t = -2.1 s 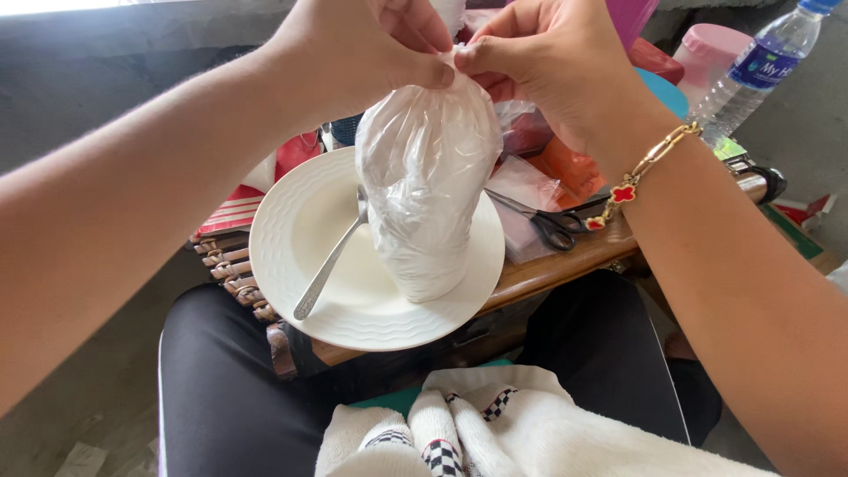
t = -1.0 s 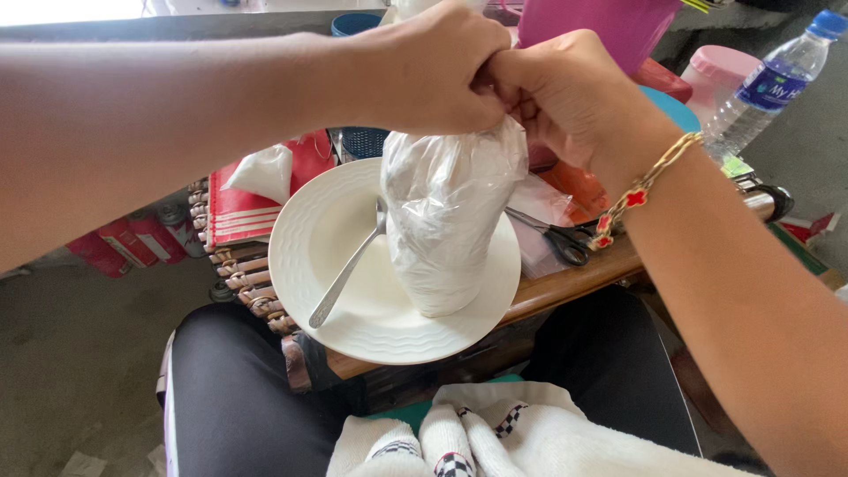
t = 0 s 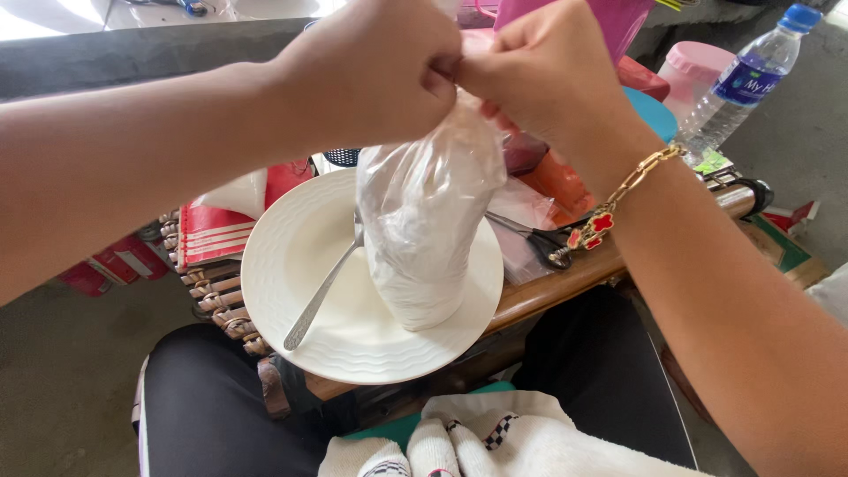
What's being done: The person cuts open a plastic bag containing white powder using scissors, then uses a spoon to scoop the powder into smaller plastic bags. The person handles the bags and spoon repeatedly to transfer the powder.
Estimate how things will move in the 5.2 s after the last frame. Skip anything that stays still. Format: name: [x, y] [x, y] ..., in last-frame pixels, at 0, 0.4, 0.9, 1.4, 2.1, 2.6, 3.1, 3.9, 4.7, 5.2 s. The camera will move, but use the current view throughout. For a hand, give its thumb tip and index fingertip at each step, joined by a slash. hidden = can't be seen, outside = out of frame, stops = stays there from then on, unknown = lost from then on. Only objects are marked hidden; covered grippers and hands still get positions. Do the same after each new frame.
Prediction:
left hand: [438, 87]/[438, 85] [465, 102]/[458, 72] [457, 121]/[444, 91] [445, 130]/[427, 106] unknown
right hand: [472, 73]/[486, 100] [480, 65]/[485, 81] [456, 86]/[459, 98] [450, 74]/[459, 93] [442, 71]/[433, 73] [458, 104]/[463, 65] [487, 72]/[513, 60] outside [471, 64]/[494, 33] [473, 63]/[473, 43]

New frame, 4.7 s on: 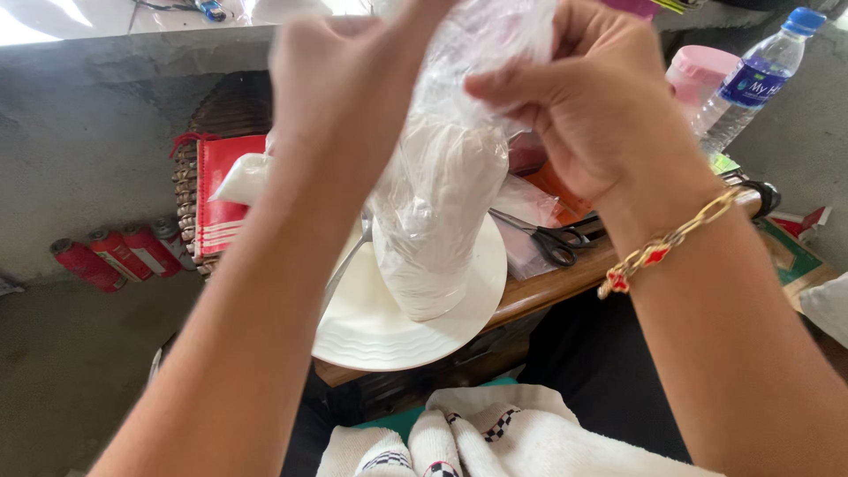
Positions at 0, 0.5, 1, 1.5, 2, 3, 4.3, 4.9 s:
large plastic bag of white powder: [435, 199] [444, 201] [440, 205] [441, 208] [438, 217] [417, 185] [426, 198] [415, 196]
left hand: outside/[412, 65] [468, 31]/[464, 65] [486, 97]/[450, 80] [383, 84]/[407, 100] [374, 99]/[415, 123] outside/[320, 19] [343, 104]/[366, 147] [330, 121]/[353, 157]
right hand: [481, 71]/[503, 42] [485, 69]/[485, 51] [520, 46]/[521, 44] [530, 53]/[484, 59] [527, 71]/[505, 75] [510, 24]/[501, 31] [488, 87]/[479, 96] [480, 89]/[461, 112]

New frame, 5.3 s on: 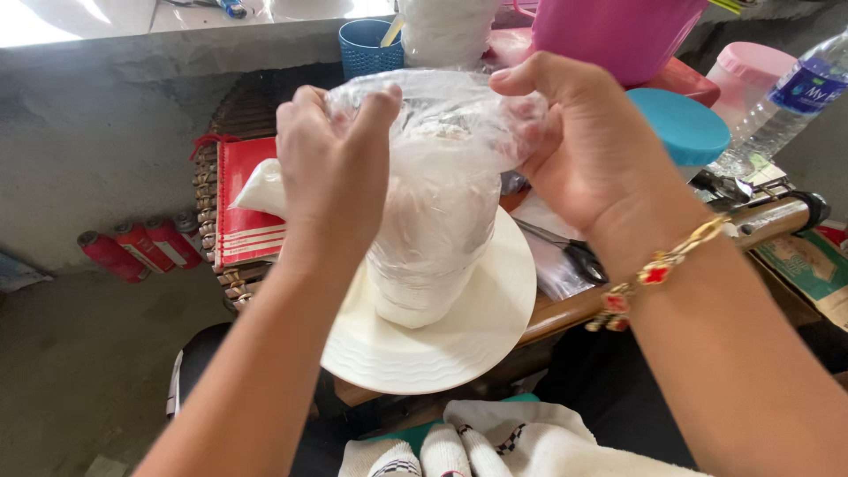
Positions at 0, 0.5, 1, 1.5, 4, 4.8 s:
small clear plastic bag: hidden hidden hidden hidden outside [265, 56]
left hand: [384, 88]/[353, 121] [221, 99]/[268, 129] [309, 172]/[255, 150] [263, 58]/[235, 32] outside [205, 48]/[178, 42]
right hand: [513, 74]/[517, 66] [591, 71]/[554, 103] [600, 123]/[581, 131] [573, 170]/[572, 165] outside outside

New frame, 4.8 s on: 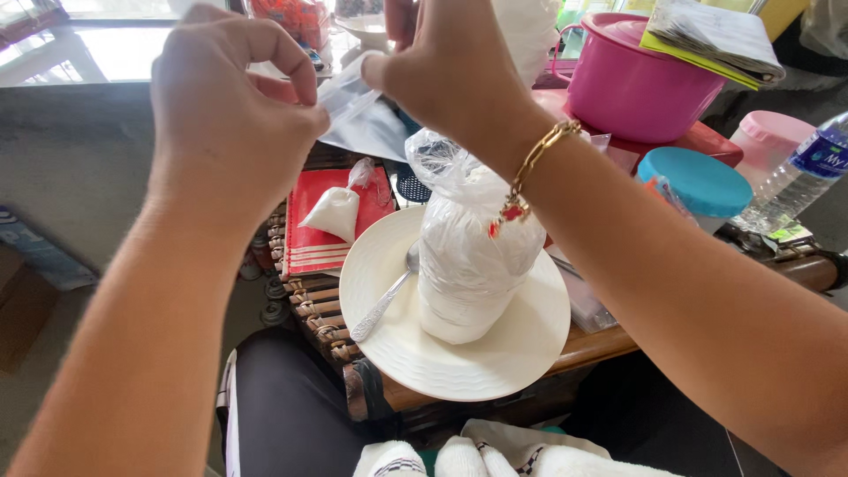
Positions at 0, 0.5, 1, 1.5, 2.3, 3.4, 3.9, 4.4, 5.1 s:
metal spoon: [391, 291] [391, 291] [391, 291] [391, 291] [369, 324] [558, 112] [599, 116] [615, 117] [627, 89]
small clear plastic bag: [358, 117] [345, 174] [330, 176] [307, 191] [324, 220] [365, 170] [373, 156] [403, 130] [406, 129]
left hand: [316, 110]/[301, 106] [327, 158]/[313, 133] [299, 167]/[295, 160] [289, 198]/[290, 188] [306, 228]/[291, 243] [347, 179]/[325, 163] [357, 140]/[332, 132] [367, 106]/[360, 81] [400, 83]/[391, 69]
right hand: [375, 69]/[408, 54] [346, 145]/[334, 132] [346, 148]/[328, 157] [328, 177]/[342, 172] [390, 319]/[374, 314] [615, 17]/[586, 75] [642, 72]/[647, 67] [682, 69]/[682, 64] [733, 24]/[721, 11]

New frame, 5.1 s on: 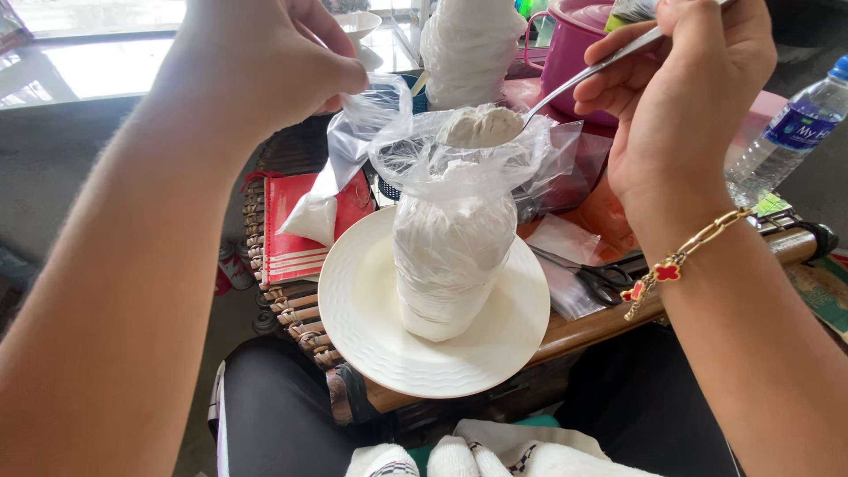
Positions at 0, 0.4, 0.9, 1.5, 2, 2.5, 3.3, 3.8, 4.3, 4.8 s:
metal spoon: [583, 74] [567, 25] [542, 15] [500, 22] hidden hidden outside outside [573, 28] [490, 101]
small clear plastic bag: [364, 130] [385, 125] [393, 127] [429, 112] [427, 120] [426, 132] [413, 143] [393, 123] [366, 159] [364, 175]
left hand: [353, 83]/[343, 70] [389, 78]/[379, 71] [410, 56]/[405, 50] [429, 37]/[430, 31] [415, 44]/[419, 46] [411, 68]/[415, 66] [403, 69]/[400, 67] [378, 49]/[377, 43] [356, 77]/[359, 61] [334, 96]/[338, 79]
right hand: [677, 2]/outside outside outside outside unknown

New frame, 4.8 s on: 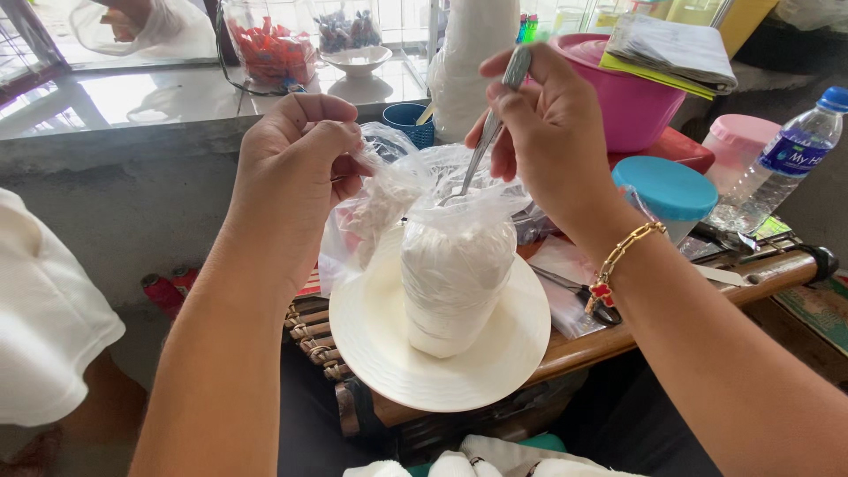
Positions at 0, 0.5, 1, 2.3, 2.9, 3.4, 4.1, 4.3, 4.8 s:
large plastic bag of white powder: [457, 261] [457, 261] [457, 261] [457, 261] [457, 261] [457, 261] [453, 241] [455, 238] [459, 237]
metal spoon: [488, 130] [470, 143] stops
small clear plastic bag: [374, 199] [374, 237] [380, 288] [367, 301] [368, 318] [384, 307] [410, 311] stops
left hand: [348, 131]/[351, 116] [347, 166]/[347, 146] [338, 230]/[337, 209] [337, 281]/[347, 280] [344, 300]/[342, 294] [364, 287]/[374, 264] [396, 294]/[409, 272] [397, 293]/[406, 275] [397, 295]/[402, 286]
right hand: [497, 85]/[484, 73] [586, 67]/[596, 98] [466, 220]/[449, 278] [390, 306]/[402, 312] [386, 293]/[384, 292] [458, 317]/[509, 255] [449, 316]/[490, 242] [459, 312]/[487, 239] [475, 307]/[497, 241]

